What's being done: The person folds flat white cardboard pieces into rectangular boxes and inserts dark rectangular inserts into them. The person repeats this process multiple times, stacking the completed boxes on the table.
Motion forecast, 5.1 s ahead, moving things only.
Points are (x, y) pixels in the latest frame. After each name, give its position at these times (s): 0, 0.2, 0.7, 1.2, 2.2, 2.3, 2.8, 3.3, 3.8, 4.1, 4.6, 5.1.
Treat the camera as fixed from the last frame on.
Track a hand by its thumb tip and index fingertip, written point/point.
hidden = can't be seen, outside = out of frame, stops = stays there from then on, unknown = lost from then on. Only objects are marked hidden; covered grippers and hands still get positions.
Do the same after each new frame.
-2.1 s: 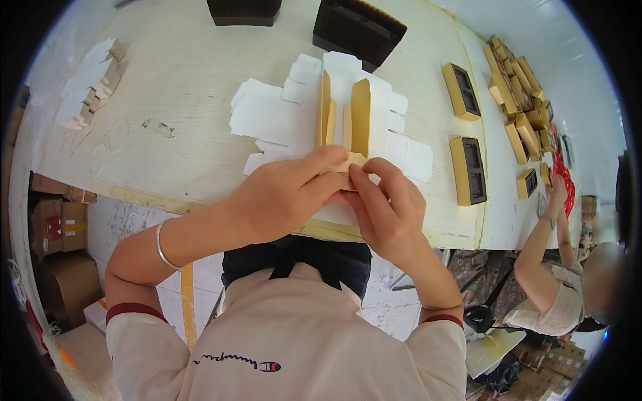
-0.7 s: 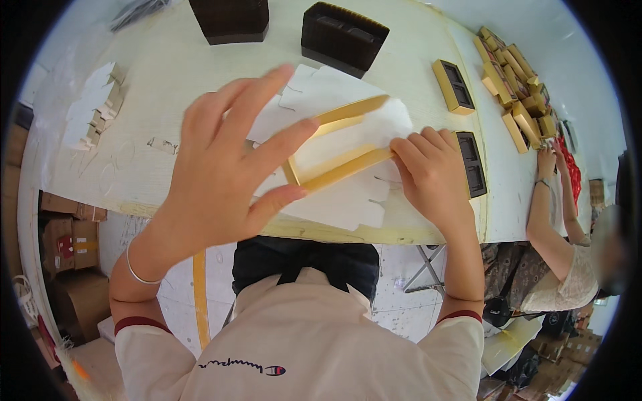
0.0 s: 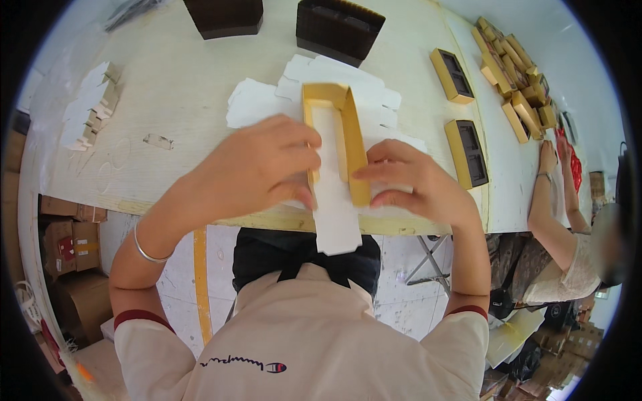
gold cardboard box: (331, 145) (333, 124) (323, 113) (325, 118) (333, 122) (323, 130) (336, 137) (325, 134) (326, 136) (329, 133) (345, 138) (338, 161)
dark plastic insert tray: hidden hidden hidden hidden hidden hidden hidden hidden (345, 11) outside (433, 131) (343, 143)
left hand: (301, 197)/(307, 167) (310, 172)/(310, 153) (314, 165)/(316, 160) (316, 148)/(321, 133) (307, 178)/(298, 162) (307, 183)/(294, 163) (305, 184)/(300, 172) (296, 172)/(324, 124) (292, 168)/(303, 104) (298, 169)/(308, 92) (312, 171)/(332, 90) (294, 172)/(323, 113)
right hand: (373, 204)/(356, 175) (346, 177)/(356, 166) (352, 200)/(351, 162) (345, 158)/(353, 156) (333, 174)/(326, 158) (351, 145)/(350, 119) (373, 129)/(351, 104) (374, 106)/(359, 73) (362, 36)/(371, 31) outside (456, 82)/(453, 113) (410, 152)/(391, 120)

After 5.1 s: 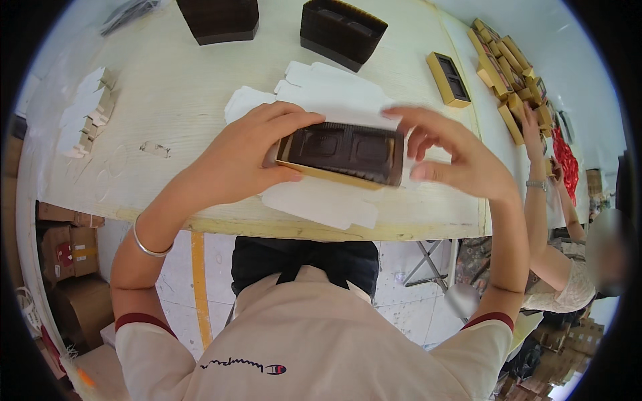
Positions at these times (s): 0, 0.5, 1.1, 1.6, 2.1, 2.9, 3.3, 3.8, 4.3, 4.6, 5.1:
gold cardboard box: (334, 168) (322, 169) (324, 172) (324, 174) (325, 169) (322, 163) (313, 164) (320, 167) (316, 158) (318, 161) (420, 89)
dark plastic insert tray: (339, 150) (325, 161) (327, 167) (326, 167) (326, 150) (322, 151) (314, 152) (321, 155) (317, 150) (319, 154) (426, 84)
left hand: (291, 180)/(319, 120) (323, 207)/(351, 135) (311, 211)/(350, 133) (317, 207)/(343, 131) (313, 183)/(328, 118) (294, 168)/(332, 129) (280, 178)/(325, 143) (285, 182)/(330, 145) (293, 186)/(329, 149) (292, 200)/(314, 117) outside
right hand: (407, 161)/(387, 127) (379, 190)/(357, 168) (349, 234)/(352, 184) (347, 205)/(351, 183) (362, 169)/(363, 152) (363, 176)/(354, 157) (352, 185)/(350, 157) (371, 181)/(360, 154) (349, 206)/(358, 156) (348, 193)/(365, 120) (431, 108)/(441, 89)

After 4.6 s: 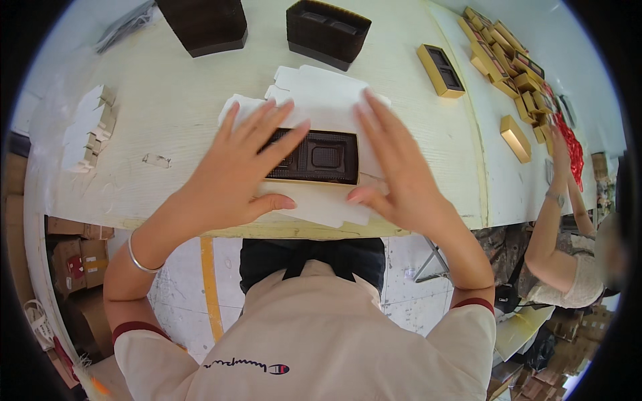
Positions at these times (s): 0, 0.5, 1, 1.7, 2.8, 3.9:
gold cardboard box: (309, 163) (411, 83) (445, 99) stops
dark plastic insert tray: (309, 156) (416, 78) (450, 94) stops
white and gold cardboard blank: (323, 115) (323, 115) (312, 145) (324, 142) (318, 136) (314, 142)
left hand: (287, 203)/(302, 122) outside (172, 358)/(207, 296) (279, 192)/(286, 128) (297, 186)/(300, 172) (289, 130)/(284, 123)
right hand: (340, 192)/(350, 120) (424, 102)/(432, 82) (339, 225)/(333, 179) (367, 203)/(366, 191) (357, 192)/(347, 172) (368, 214)/(357, 200)

